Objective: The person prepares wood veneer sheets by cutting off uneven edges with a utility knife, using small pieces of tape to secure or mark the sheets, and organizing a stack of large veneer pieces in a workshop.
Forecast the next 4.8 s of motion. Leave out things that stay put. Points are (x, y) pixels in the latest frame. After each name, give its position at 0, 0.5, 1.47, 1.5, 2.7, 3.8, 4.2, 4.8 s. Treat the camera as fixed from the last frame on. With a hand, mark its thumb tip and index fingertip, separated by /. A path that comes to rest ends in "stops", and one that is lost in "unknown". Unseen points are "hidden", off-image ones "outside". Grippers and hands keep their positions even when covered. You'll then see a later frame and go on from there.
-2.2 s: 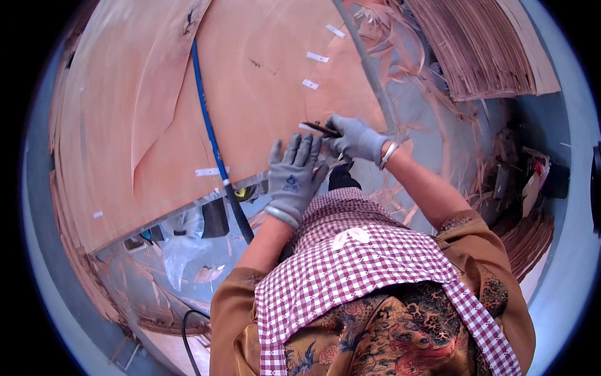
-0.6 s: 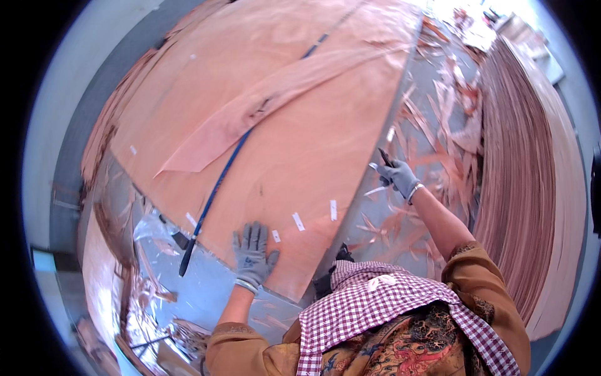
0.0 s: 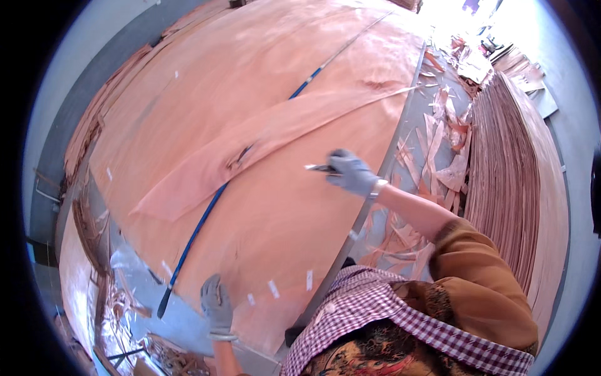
black utility knife: (323, 168) (289, 150) (333, 143) (335, 148) (229, 278) (265, 184) (224, 273) (272, 186)
long veneer strip with a dark knot: (249, 146) (246, 157) (277, 201) (282, 201) (294, 199) (295, 204) (306, 200) (305, 196)
left hand: (226, 289)/(220, 278) (213, 274)/(215, 271) (200, 285)/(202, 291) (210, 285)/(211, 293) (230, 289)/(217, 287) (254, 268)/(237, 257) stops
right hand: (332, 176)/(331, 168) (300, 145)/(299, 143) (343, 140)/(331, 140) (344, 143)/(333, 143) (247, 275)/(248, 268) (271, 180)/(271, 176) (230, 256)/(228, 254) (282, 186)/(275, 185)

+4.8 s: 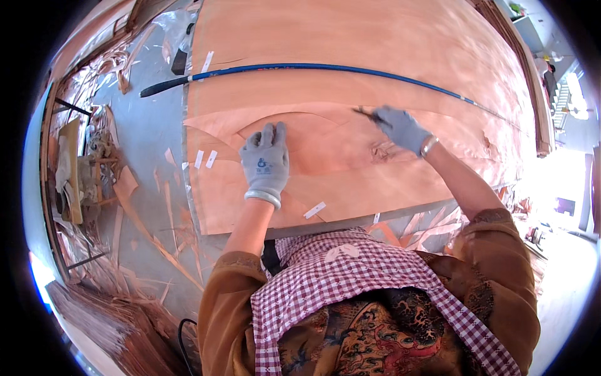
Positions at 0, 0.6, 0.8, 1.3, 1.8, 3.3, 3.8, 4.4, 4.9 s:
black utility knife: (369, 115) (356, 139) (329, 120) (332, 117) (396, 260) (381, 216) (345, 118) (349, 137) (285, 133)
long veneer strip with a dark knot: (366, 149) (352, 161) (356, 153) (351, 196) (350, 203) hidden hidden hidden hidden
leaf-shaped veneer patch: (299, 133) (296, 127) (299, 119) (287, 128) (278, 124) (279, 127) (273, 128) (275, 130) (289, 125)
strip of white paper tape: hidden hidden hidden hidden hidden (370, 216) (348, 186) (352, 193) (300, 200)
left hand: (283, 146)/(281, 127) (286, 147)/(279, 129) (288, 147)/(282, 128) (273, 245)/(263, 224) (252, 287)/(247, 286) (306, 139)/(322, 129) (305, 142)/(322, 130) (313, 142)/(336, 131) (238, 155)/(243, 139)
right hand: (376, 125)/(371, 117) (357, 151)/(350, 144) (330, 135)/(327, 134) (337, 137)/(329, 132) (394, 266)/(390, 260) (371, 222)/(367, 220) (337, 130)/(335, 130) (341, 155)/(341, 158) (274, 146)/(274, 149)

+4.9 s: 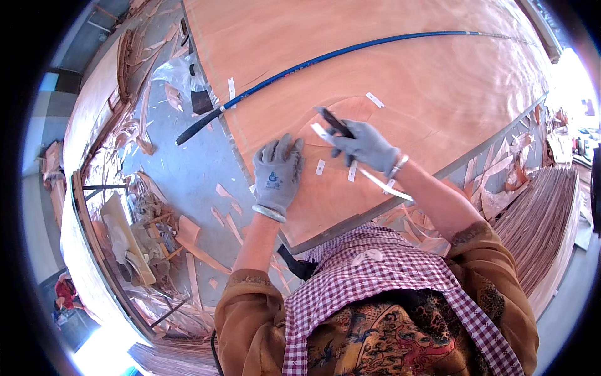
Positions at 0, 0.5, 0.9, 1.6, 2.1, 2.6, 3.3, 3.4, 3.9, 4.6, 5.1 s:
black utility knife: (336, 123) (312, 136) (345, 134) (352, 136) (335, 92) (342, 109) (226, 199) (205, 188) (239, 150) (259, 159) (249, 181)
strip of white paper tape: (374, 179) (356, 180) (377, 186) (382, 186) (330, 106) (339, 119) (217, 205) (198, 197) (229, 148) (248, 154) hidden
left hand: (299, 160)/(298, 144) (305, 163)/(305, 144) (305, 164)/(309, 139) (346, 169)/(347, 149) (330, 135)/(326, 112) (330, 126)/(332, 110) (197, 239)/(202, 231) (193, 237)/(198, 228) (162, 167)/(167, 158) (157, 107)/(166, 104) (177, 40)/(184, 39)
right hand: (331, 139)/(332, 142) (321, 150)/(322, 148) (346, 153)/(343, 155) (350, 150)/(351, 154) (339, 108)/(340, 108) (344, 124)/(347, 126) (221, 214)/(226, 204) (204, 206)/(207, 199) (226, 160)/(229, 153) (251, 148)/(251, 152) (238, 164)/(247, 164)

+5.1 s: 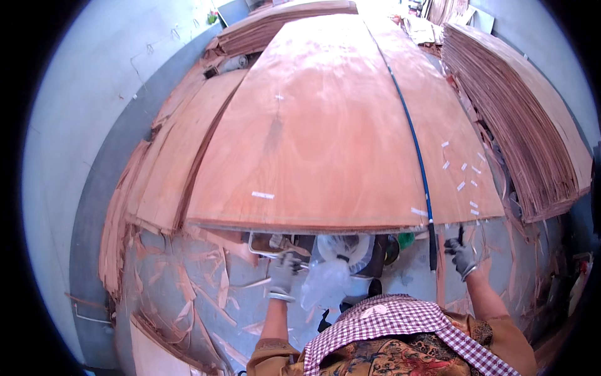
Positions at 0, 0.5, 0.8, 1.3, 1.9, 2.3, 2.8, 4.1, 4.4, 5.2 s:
black utility knife: (460, 235) (445, 219) (416, 240) (418, 257) (364, 289) (357, 295) (349, 302) (562, 211) (583, 192) (593, 175)
long blue rod with black handle: (415, 141) (411, 135) (383, 140) (389, 139) (306, 153) (224, 208) (263, 177) hidden hidden (589, 197)
large taped veneer sheet: (333, 108) (325, 120) (319, 121) (308, 104) (333, 121) (328, 122) (357, 107) (489, 111) (520, 115) (549, 120)
left hand: (289, 259)/(291, 254) (199, 225)/(203, 227) (187, 219)/(192, 221) (206, 195)/(202, 191) (296, 191)/(290, 186) (255, 189)/(246, 184) (269, 129)/(274, 125) (496, 225)/(497, 224) (520, 218)/(519, 214) (522, 161)/(521, 160)
right hand: (447, 241)/(444, 240) (437, 224)/(427, 226) (408, 244)/(396, 248) (408, 260)/(404, 264) (352, 292)/(354, 293) (337, 315)/(337, 314) (336, 305)/(337, 303) (562, 213)/(550, 217) (580, 192)/(575, 197) (592, 174)/(589, 178)

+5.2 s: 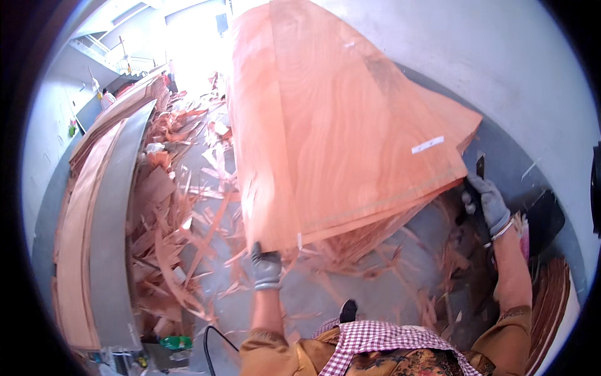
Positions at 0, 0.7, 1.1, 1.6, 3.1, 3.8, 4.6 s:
black utility knife: (480, 169) (459, 138) (463, 132) (467, 129) (473, 141) (468, 145) hidden
long blue rod with black handle: (481, 224) (469, 164) (473, 152) hidden (470, 143) (461, 144) (468, 136)
large taped veneer sheet: (329, 118) (374, 115) (392, 111) (381, 113) (379, 137) (411, 111) (405, 112)
left hand: (257, 241)/(263, 235) (348, 198)/(337, 192) (317, 233)/(317, 228) (337, 221)/(327, 222) (325, 242)/(320, 248) (408, 194)/(407, 183) (404, 200)/(404, 186)
right hand: (474, 171)/(468, 185) (457, 141)/(457, 152) (462, 134)/(459, 138) (465, 134)/(462, 131) (468, 152)/(467, 152) (467, 152)/(468, 154) (485, 154)/(485, 154)

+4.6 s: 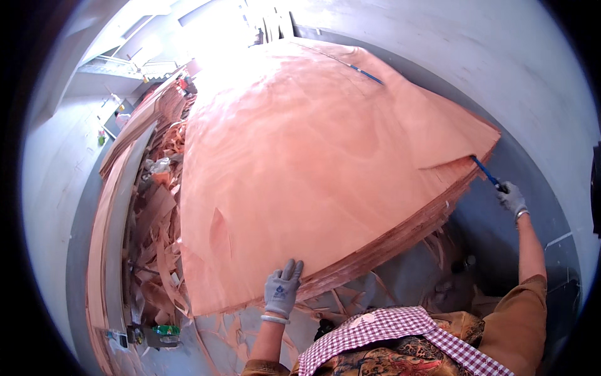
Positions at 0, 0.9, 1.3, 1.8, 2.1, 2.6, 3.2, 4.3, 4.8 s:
black utility knife: hidden (440, 196) hidden hidden hidden hidden hidden (100, 336) (89, 323)
long blue rod with black handle: (474, 158) (394, 143) (322, 114) (234, 147) (155, 221) (113, 288) (113, 322) (98, 308) (89, 291)
large taped veneer sheet: (305, 150) (290, 177) (290, 177) (290, 177) (290, 177) hidden hidden hidden hidden
strip of white paper tape: hidden hidden hidden hidden hidden hidden hidden (102, 337) (90, 325)
left hand: (297, 282)/(301, 263) (308, 277)/(305, 257) (290, 365)/(279, 356) outside outside outside outside (102, 353)/(101, 348) (98, 344)/(98, 342)
right hand: (500, 194)/(501, 194) (431, 208)/(429, 212) (397, 211)/(387, 225) (194, 316)/(194, 326) (135, 317)/(136, 323) (117, 342)/(118, 344) (119, 371)/(121, 372) (102, 340)/(103, 338) (89, 326)/(91, 326)

